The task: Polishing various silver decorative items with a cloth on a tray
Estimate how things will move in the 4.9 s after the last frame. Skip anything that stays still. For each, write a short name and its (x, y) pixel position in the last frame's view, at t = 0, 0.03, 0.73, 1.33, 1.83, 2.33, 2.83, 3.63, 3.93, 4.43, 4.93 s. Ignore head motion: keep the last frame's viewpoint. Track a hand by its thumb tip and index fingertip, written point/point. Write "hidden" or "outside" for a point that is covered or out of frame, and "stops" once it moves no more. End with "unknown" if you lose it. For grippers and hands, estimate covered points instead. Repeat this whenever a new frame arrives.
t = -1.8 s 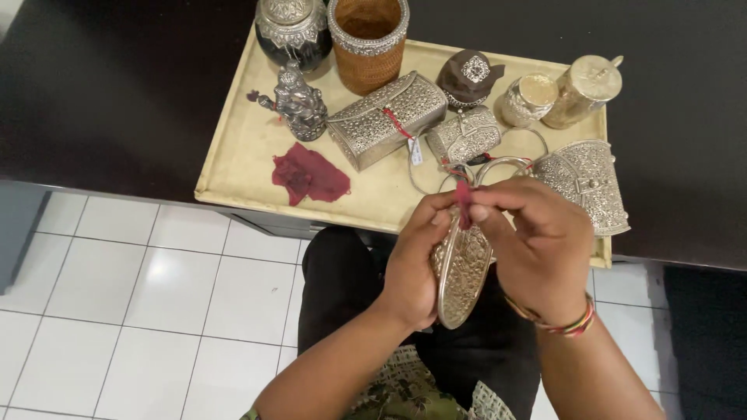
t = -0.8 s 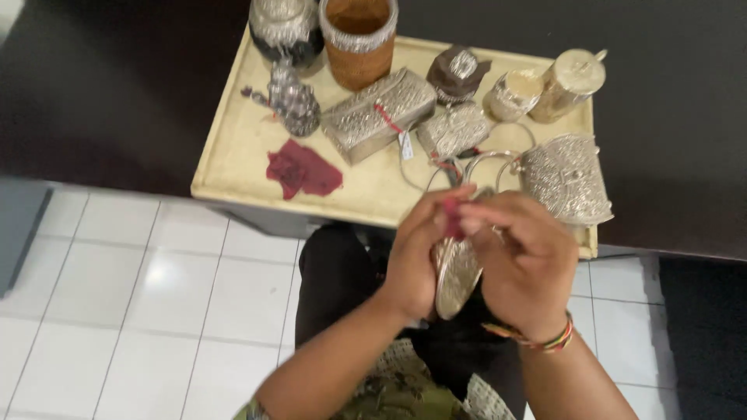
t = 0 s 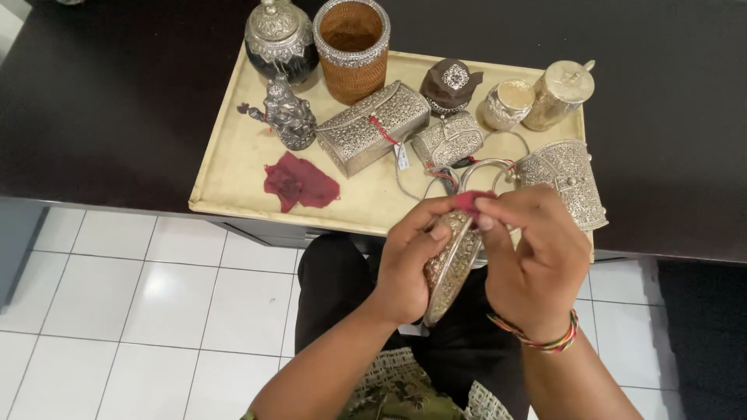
oval embossed silver bowl: (451, 265) (451, 265) (448, 252) (439, 238) (435, 243) (417, 213) (413, 197) (427, 185) (427, 188) stops
small red polishing cloth: (472, 202) (471, 204) (470, 214) (454, 253) (457, 207) (503, 212) (472, 193) (453, 170) (459, 173) (407, 183) (411, 219)
left hand: (447, 232)/(462, 201) (447, 232)/(462, 203) (429, 227)/(449, 190) (412, 218)/(433, 181) (411, 210)/(438, 174) (381, 176)/(408, 145) (379, 160)/(403, 146) (400, 147)/(426, 126) (397, 157)/(420, 137) (409, 158)/(435, 136) (409, 155)/(432, 141)
right hand: (483, 206)/(479, 200) (482, 209)/(477, 202) (482, 211)/(482, 207) (466, 246)/(460, 254) (463, 197)/(475, 206) (524, 210)/(515, 196) (482, 177)/(480, 162) (451, 180)/(460, 155) (443, 164)/(454, 163) (419, 195)/(404, 193) (425, 224)/(420, 224)

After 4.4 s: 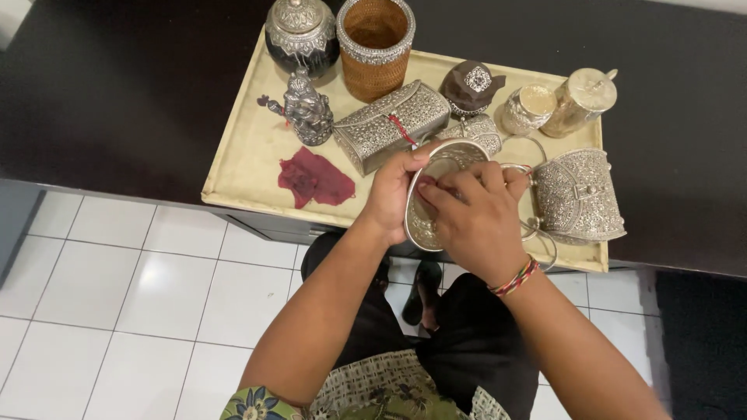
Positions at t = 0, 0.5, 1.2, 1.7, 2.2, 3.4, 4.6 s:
small red polishing cloth: (427, 186) (428, 222) (417, 214) (419, 215) (436, 208) (432, 167) (431, 163)
left hand: (428, 160)/(454, 139) (427, 157)/(451, 144) (423, 162)/(451, 133) (423, 166)/(453, 132) (410, 163)/(440, 129) (411, 157)/(433, 148) (421, 152)/(441, 140)
right hand: (438, 199)/(423, 196) (442, 228)/(437, 228) (431, 225)/(418, 215) (435, 221)/(422, 217) (444, 220)/(434, 213) (436, 169)/(438, 173) (426, 172)/(425, 175)

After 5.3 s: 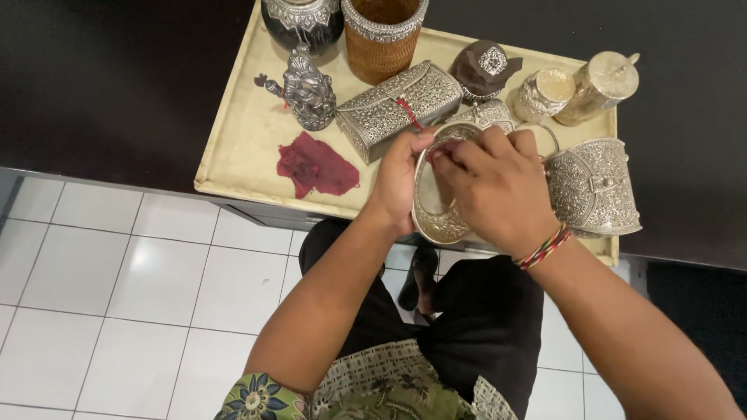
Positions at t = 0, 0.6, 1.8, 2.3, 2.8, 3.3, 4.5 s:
oval embossed silver bowl: (438, 187) (437, 185) (459, 173) (456, 174) (457, 177) (451, 180) (452, 174)
small red polishing cloth: (441, 152) (438, 164) hidden hidden hidden (453, 194) (430, 193)
left hand: (430, 133)/(452, 126) (431, 135)/(455, 126) (442, 148)/(468, 126) (443, 148)/(471, 123) (441, 147)/(467, 121) (433, 142)/(457, 122) (424, 141)/(451, 121)
right hand: (452, 168)/(437, 167) (452, 180)/(436, 179) (443, 216)/(442, 217) (447, 215)/(439, 211) (446, 211)/(439, 211) (478, 188)/(477, 178) (424, 255)/(421, 208)

